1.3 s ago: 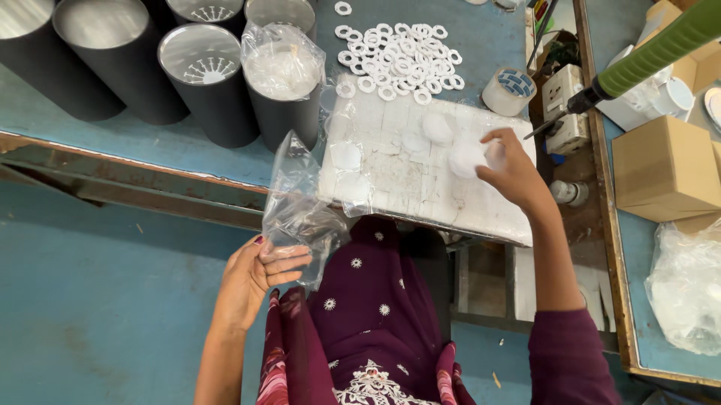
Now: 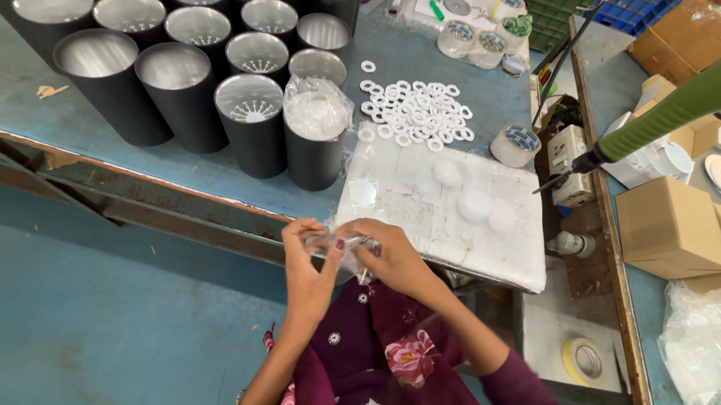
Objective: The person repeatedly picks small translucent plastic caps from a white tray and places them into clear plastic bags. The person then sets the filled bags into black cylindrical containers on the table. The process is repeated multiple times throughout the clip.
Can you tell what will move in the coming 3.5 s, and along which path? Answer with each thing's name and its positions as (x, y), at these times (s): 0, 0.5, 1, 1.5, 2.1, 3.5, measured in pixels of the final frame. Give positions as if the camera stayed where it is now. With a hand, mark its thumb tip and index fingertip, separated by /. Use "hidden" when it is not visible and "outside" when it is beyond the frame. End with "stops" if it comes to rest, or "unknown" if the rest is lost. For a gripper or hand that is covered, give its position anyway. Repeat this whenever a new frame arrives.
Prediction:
clear plastic bag: (336, 247) (326, 263) (334, 267) (341, 250) (334, 255) (375, 270)
clear tape strip: (363, 198) (363, 198) (363, 198) (363, 198) (369, 214) (394, 272)
left hand: (335, 244)/(310, 220) (320, 251)/(321, 225) (325, 253)/(332, 242) (333, 233)/(339, 238) (333, 229)/(347, 249) (384, 263)/(386, 246)
right hand: (357, 252)/(341, 231) (322, 293)/(319, 265) (340, 299)/(333, 270) (349, 308)/(340, 274) (379, 250)/(368, 257) (401, 272)/(398, 280)

